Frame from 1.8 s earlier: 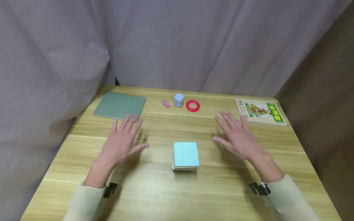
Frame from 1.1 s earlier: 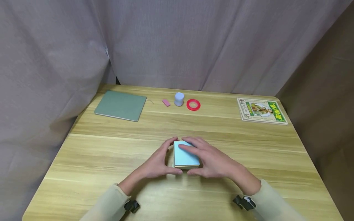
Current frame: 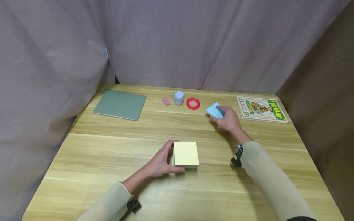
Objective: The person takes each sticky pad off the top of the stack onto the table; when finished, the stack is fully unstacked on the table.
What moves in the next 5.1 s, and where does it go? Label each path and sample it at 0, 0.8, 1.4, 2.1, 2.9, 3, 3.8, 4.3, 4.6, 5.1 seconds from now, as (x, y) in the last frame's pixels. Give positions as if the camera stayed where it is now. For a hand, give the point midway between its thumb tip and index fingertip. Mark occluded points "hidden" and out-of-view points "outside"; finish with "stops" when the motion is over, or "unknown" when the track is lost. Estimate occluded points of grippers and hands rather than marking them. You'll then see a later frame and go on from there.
yellow sticky note pad: (186, 153) (186, 153) (186, 153) (209, 134) (233, 126) stops
blue sticky note pad: hidden hidden hidden (186, 154) (186, 154) (186, 154) (186, 154) (187, 153) (193, 136) (200, 120)
right hand: (219, 112) (219, 112) (186, 155) (210, 135) (235, 125) (235, 124) (188, 152) (186, 155) (194, 138) (201, 120)

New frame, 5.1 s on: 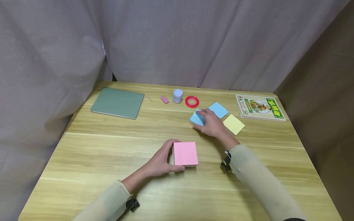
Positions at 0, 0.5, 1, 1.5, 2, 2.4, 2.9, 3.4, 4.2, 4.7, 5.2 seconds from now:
pink sticky note pad: (185, 153) (185, 153) (185, 153) (185, 154) (201, 141) (215, 136) stops
pink sticky note pad: hidden hidden hidden hidden (185, 154) (185, 154) (185, 154) (185, 154) (188, 154) (242, 134) (254, 136)
right hand: (200, 118) (199, 119) (186, 136) (184, 157) (199, 141) (215, 135) (215, 133) (206, 135) (187, 155) (241, 133) (254, 135)

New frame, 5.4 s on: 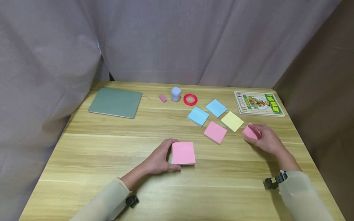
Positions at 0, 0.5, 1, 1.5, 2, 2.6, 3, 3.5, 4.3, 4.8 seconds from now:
pink sticky note pad: (183, 153) (183, 153) (183, 153) (188, 152) (235, 146) stops
yellow sticky note pad: hidden hidden hidden (181, 154) (181, 154) (181, 154) (181, 154) (182, 154) (182, 121) (174, 109)
right hand: (252, 132) (243, 127) (189, 154) (189, 154) (235, 146) (239, 148) (224, 143) (185, 156) (186, 124) (178, 112)

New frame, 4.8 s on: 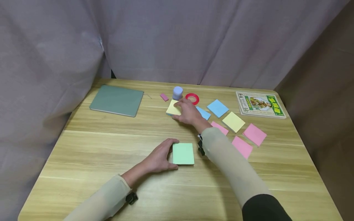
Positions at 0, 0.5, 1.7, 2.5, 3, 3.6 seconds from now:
green sticky note pad: (183, 153) (183, 153) (185, 153) (185, 129) stops
right hand: (179, 111) (180, 113) (189, 157) (188, 134) (189, 134) (185, 157)

